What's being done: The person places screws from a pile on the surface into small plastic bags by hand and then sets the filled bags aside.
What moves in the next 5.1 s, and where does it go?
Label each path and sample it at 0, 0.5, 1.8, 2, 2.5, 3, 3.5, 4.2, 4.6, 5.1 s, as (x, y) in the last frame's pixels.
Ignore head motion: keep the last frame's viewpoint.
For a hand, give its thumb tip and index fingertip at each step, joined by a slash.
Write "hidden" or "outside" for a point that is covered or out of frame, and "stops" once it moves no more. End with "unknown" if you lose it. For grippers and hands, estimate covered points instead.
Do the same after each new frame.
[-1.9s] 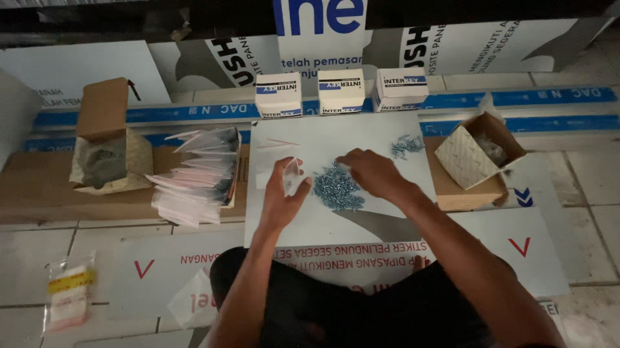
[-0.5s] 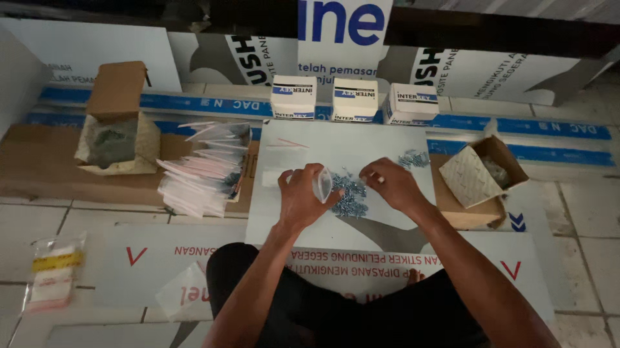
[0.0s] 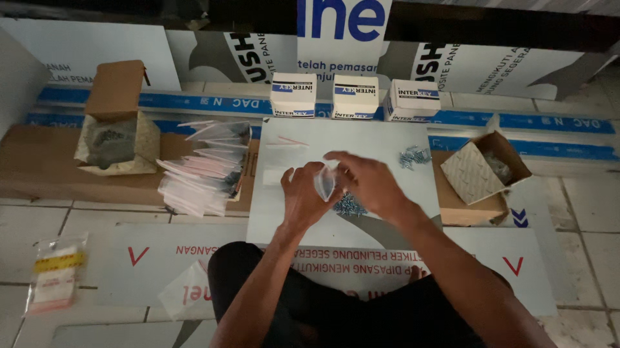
left hand: (343, 189)/(323, 167) (339, 185)/(319, 165) (329, 188)/(313, 171) (335, 192)/(319, 174) stops
right hand: (340, 170)/(329, 158) (368, 185)/(367, 181) (373, 185)/(373, 183) (374, 187)/(374, 184) (339, 175)/(338, 173) (378, 181)/(370, 176) (381, 186)/(382, 180) (366, 168)/(360, 163) (368, 185)/(367, 185) (378, 171)/(372, 165)

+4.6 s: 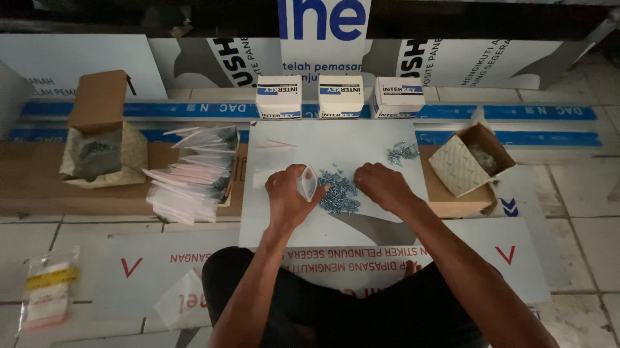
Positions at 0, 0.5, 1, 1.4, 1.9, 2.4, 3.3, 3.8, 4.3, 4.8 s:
right hand: (357, 183)/(356, 183) (366, 168)/(360, 163) (364, 183)/(365, 183) (320, 179)/(319, 172) (372, 179)/(361, 174) (361, 184)/(362, 183) (314, 178)/(314, 175) (360, 186)/(356, 180) (358, 190)/(361, 185) (328, 161)/(323, 154)

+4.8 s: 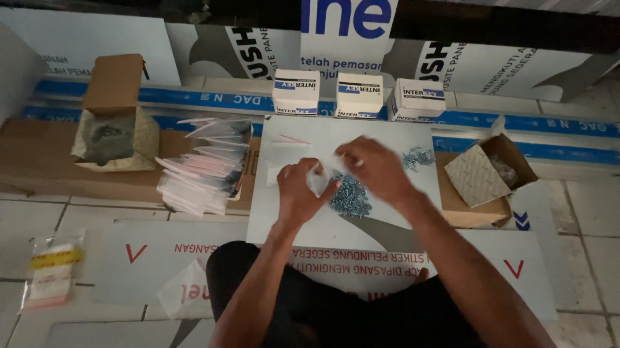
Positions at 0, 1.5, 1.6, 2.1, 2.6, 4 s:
right hand: (345, 164)/(340, 155) (382, 195)/(381, 188) (383, 196)/(383, 194) (330, 176)/(329, 171) (362, 165)/(355, 161) (360, 171)/(362, 172)

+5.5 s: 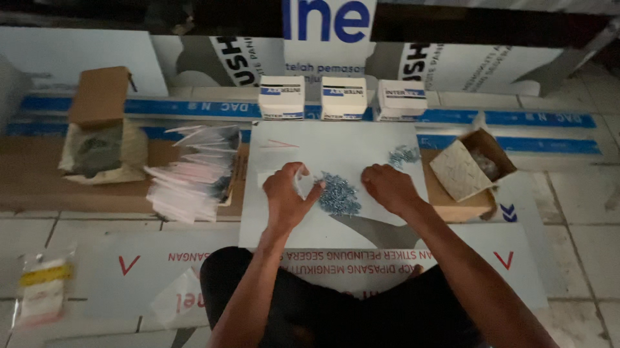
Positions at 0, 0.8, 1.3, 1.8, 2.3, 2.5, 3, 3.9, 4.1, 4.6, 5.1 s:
right hand: (365, 181)/(365, 182) (345, 172)/(348, 171) (351, 169)/(350, 168) (359, 192)/(359, 190) (331, 173)/(328, 167) (324, 176)/(318, 168) (355, 183)/(352, 182) (341, 158)/(340, 155) (356, 173)/(352, 171) (353, 169)/(352, 167) (337, 166)/(333, 156)

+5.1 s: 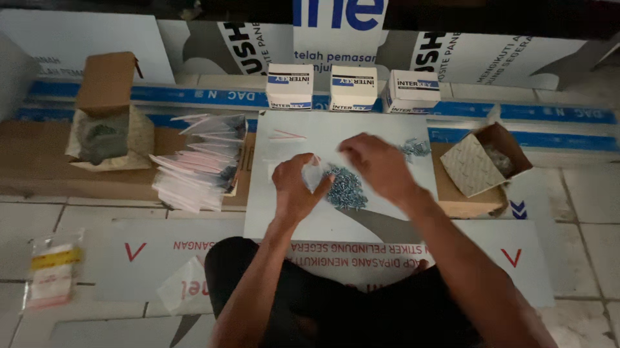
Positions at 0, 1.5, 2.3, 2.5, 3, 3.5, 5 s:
right hand: (346, 157)/(341, 147) (358, 172)/(355, 171) (356, 193)/(352, 182) (358, 188)/(354, 182) (363, 173)/(361, 170) (324, 169)/(325, 167) (373, 185)/(369, 180)

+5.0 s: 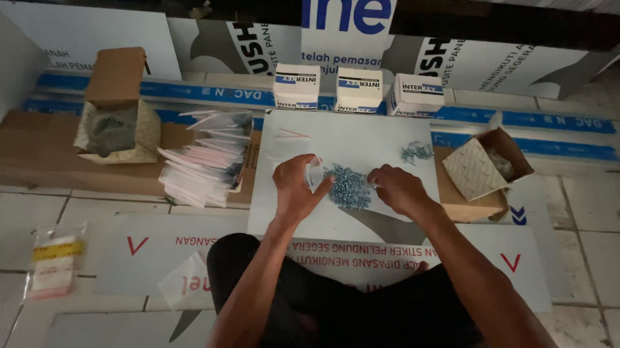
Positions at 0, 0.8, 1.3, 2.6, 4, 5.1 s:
small clear zip bag with red strip: (314, 174) (321, 173) (319, 174) (317, 172) (309, 167) (346, 150)
left hand: (333, 179)/(317, 161) (336, 180)/(322, 160) (339, 180)/(323, 162) (335, 179)/(319, 159) (326, 169)/(316, 152) (362, 125)/(373, 100)
right hand: (377, 186)/(372, 181) (338, 166)/(337, 161) (376, 192)/(370, 188) (378, 188)/(373, 183) (346, 152)/(339, 143) (373, 127)/(365, 120)

